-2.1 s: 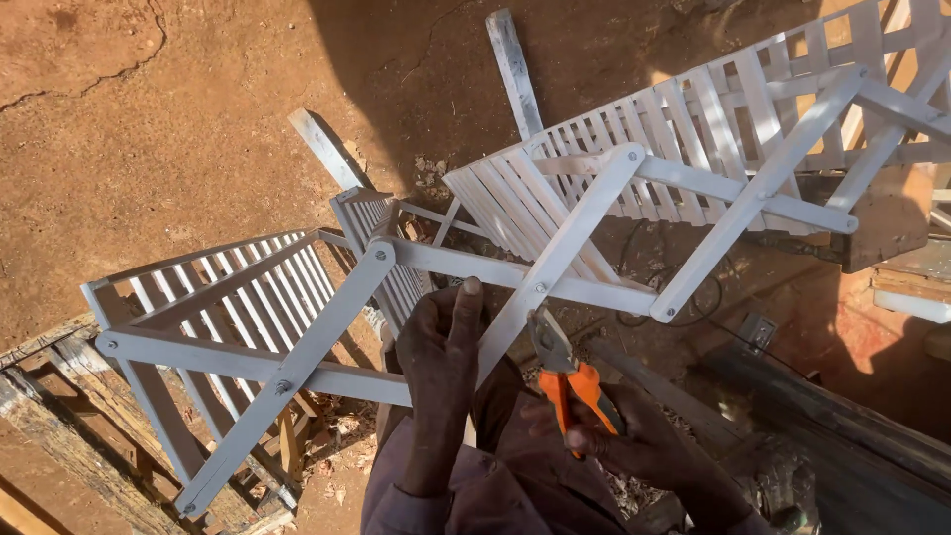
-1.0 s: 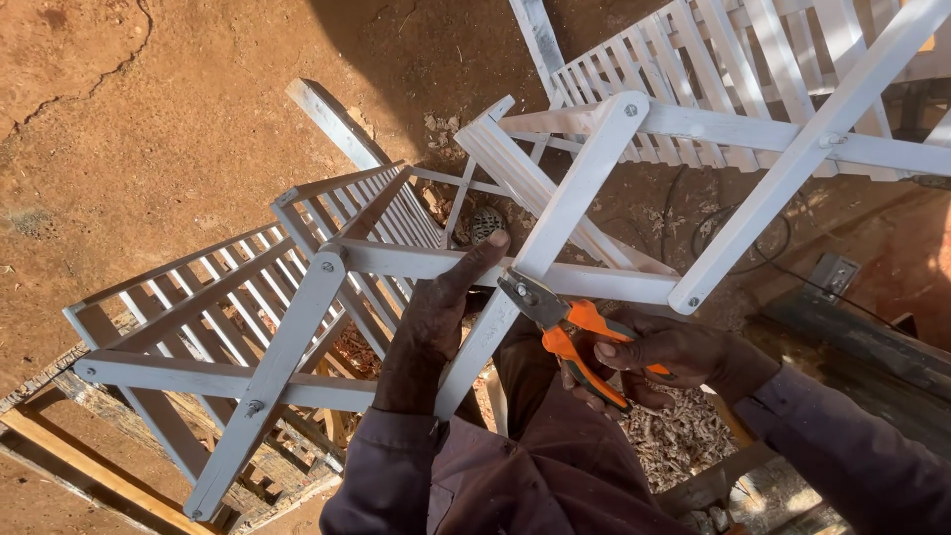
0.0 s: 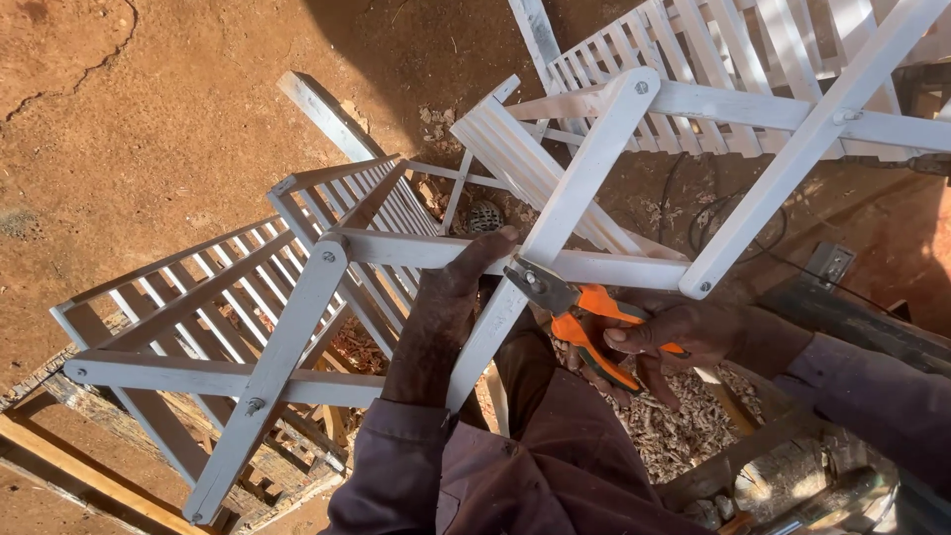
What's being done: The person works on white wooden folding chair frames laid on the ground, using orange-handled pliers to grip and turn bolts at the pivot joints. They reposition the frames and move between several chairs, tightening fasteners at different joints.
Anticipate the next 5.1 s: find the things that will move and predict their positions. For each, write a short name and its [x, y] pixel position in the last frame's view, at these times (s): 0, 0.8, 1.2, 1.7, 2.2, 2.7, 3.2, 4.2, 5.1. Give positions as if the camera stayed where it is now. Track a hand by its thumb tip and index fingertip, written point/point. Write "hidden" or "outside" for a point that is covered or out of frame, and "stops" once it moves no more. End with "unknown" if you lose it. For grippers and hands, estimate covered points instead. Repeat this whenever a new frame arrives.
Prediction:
orange-handled pliers: [575, 308] [548, 317] [575, 308] [580, 312] [540, 338] [576, 313] [553, 334] [544, 328] [534, 334]
left hand: [516, 234]/[519, 227] [513, 240]/[519, 231] [523, 236]/[528, 228] [509, 278]/[513, 234] [511, 237]/[509, 248] [509, 246]/[508, 245] [516, 249]/[506, 228] [517, 250]/[498, 222] [510, 263]/[508, 241]
right hand: [607, 341]/[573, 336] [581, 368]/[518, 377] [595, 347]/[559, 356] [605, 343]/[606, 353] [566, 386]/[548, 393] [606, 352]/[597, 375] [590, 375]/[549, 373] [573, 368]/[558, 380] [532, 378]/[495, 372]

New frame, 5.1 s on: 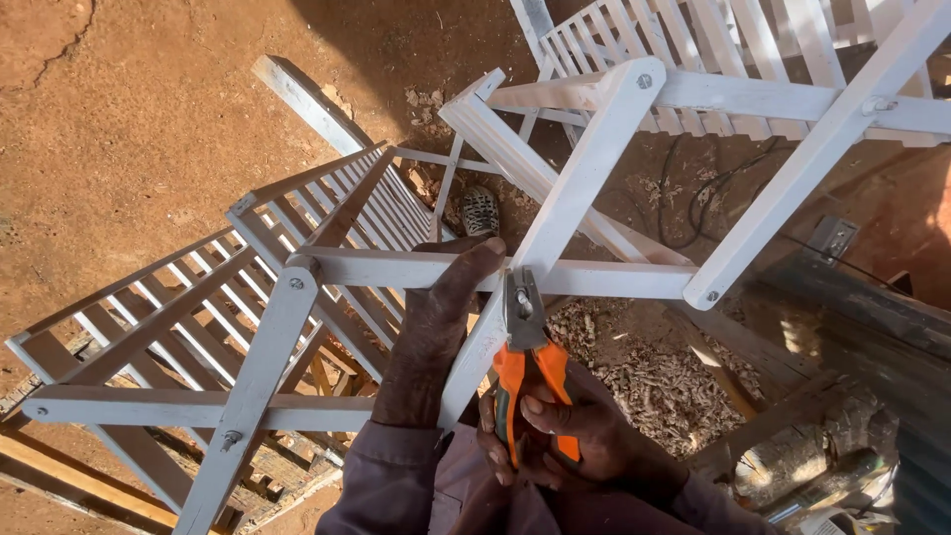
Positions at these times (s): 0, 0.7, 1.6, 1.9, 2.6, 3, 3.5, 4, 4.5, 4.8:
orange-handled pliers: [528, 349] [571, 335] [537, 347] [572, 328] [552, 379] [731, 469] outside [832, 196] [882, 169] [802, 175]
left hand: [499, 273]/[496, 250] [493, 248]/[496, 274] [496, 252]/[500, 263] [497, 247]/[499, 257] [499, 300]/[499, 238] [466, 302]/[460, 246] [770, 114]/[727, 141] [789, 50]/[759, 101] [754, 76]/[740, 100] [786, 59]/[765, 83]
right hand: [527, 400]/[488, 390] [600, 379]/[568, 382] [565, 398]/[519, 391] [592, 371]/[575, 400] [589, 455]/[529, 402] outside/[657, 463] outside/[903, 307] [873, 240]/[819, 229] [939, 223]/[836, 194] [875, 166]/[776, 227]

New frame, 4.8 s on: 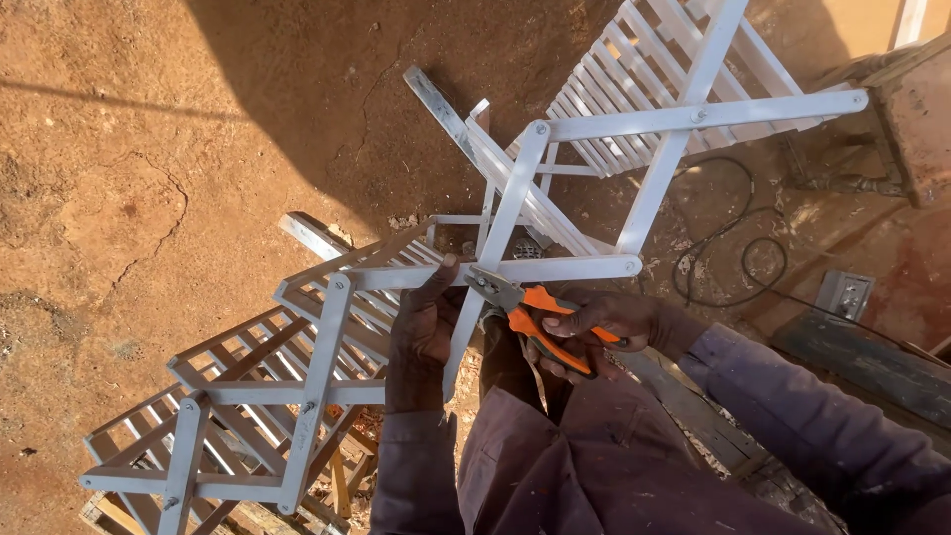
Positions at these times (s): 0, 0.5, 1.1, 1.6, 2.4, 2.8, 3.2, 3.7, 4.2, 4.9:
orange-handled pliers: [525, 305] [495, 318] [516, 312] [513, 310] [504, 326] [521, 302] [502, 321] [525, 300] [499, 323] [548, 343]
right hand: [566, 297]/[524, 341] [503, 393]/[474, 414] [518, 340]/[511, 362] [526, 341]/[516, 359] [524, 355]/[509, 364] [538, 333]/[542, 365] [499, 362]/[507, 388] [535, 314]/[539, 334] [491, 360]/[473, 377] [544, 392]/[523, 356]

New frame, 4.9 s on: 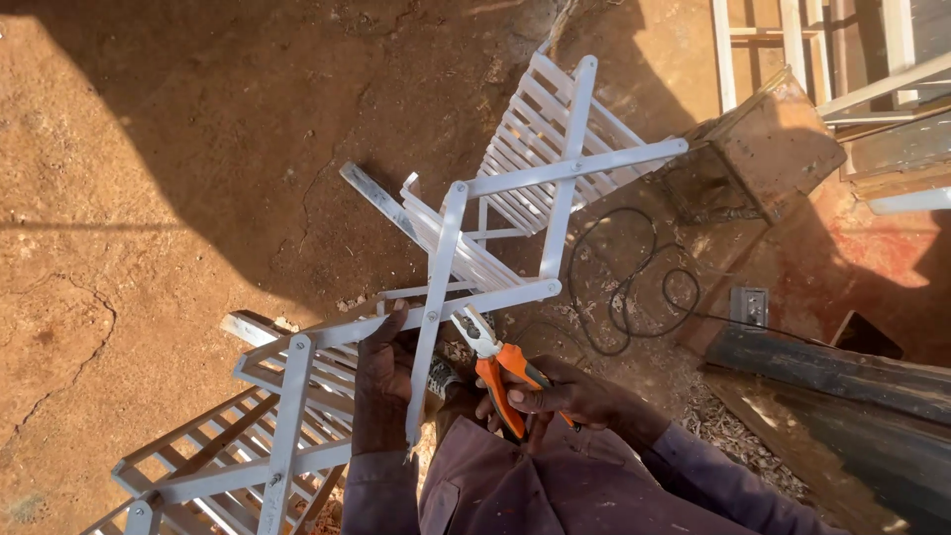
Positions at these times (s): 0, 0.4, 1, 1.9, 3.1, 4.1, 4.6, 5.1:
orange-handled pliers: [496, 358] [604, 347] [636, 218] [603, 201] [592, 221] [589, 200] [603, 211] [581, 216]
left hand: [404, 304]/[418, 307] [394, 314]/[415, 336] [555, 168]/[550, 194] [551, 167]/[548, 161] [551, 162]/[539, 154] [557, 159]/[544, 151] [560, 152]/[548, 146] [562, 149]/[547, 143]
right hand: [499, 399]/[478, 377] [598, 386]/[561, 376] [663, 242]/[626, 242] [637, 206]/[600, 224] [602, 244]/[577, 257] [593, 227]/[579, 244] [648, 190]/[626, 193] [600, 262]/[574, 256]

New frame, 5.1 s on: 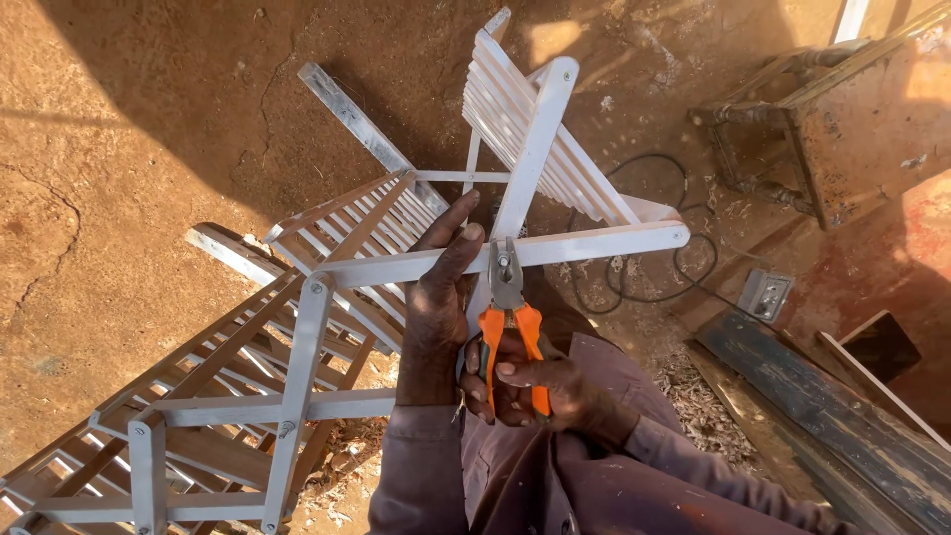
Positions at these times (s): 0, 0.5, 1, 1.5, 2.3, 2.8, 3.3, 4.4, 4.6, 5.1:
orange-handled pliers: [508, 309] [553, 287] [544, 295] [556, 283] [555, 289] [509, 315] [554, 286] [555, 289] [520, 310] [544, 288]
right hand: [509, 389]/[482, 370] [600, 276]/[556, 284] [572, 316]/[526, 334] [588, 308]/[590, 337] [584, 314]/[571, 339] [489, 365]/[471, 367] [606, 314]/[580, 343] [558, 328]/[525, 328] [501, 365]/[475, 358] [587, 296]/[538, 313]

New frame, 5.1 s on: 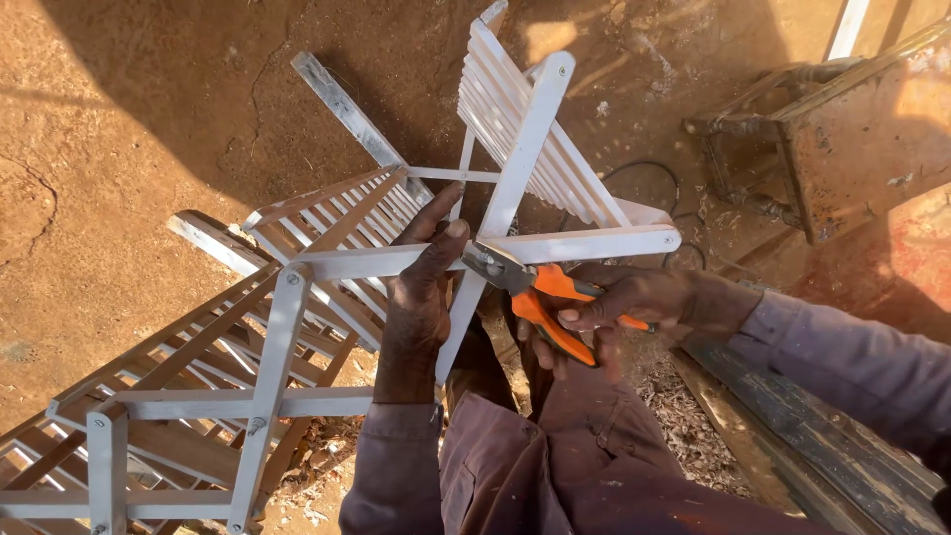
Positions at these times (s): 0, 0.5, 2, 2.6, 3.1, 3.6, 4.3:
orange-handled pliers: [533, 287] [535, 297] [514, 298] [532, 304] [526, 300] stops
right hand: [578, 297]/[526, 313] [562, 340]/[565, 355] [540, 343]/[532, 349] [534, 355]/[522, 364] [561, 332]/[535, 329] [545, 341]/[537, 360] [550, 322]/[533, 357]

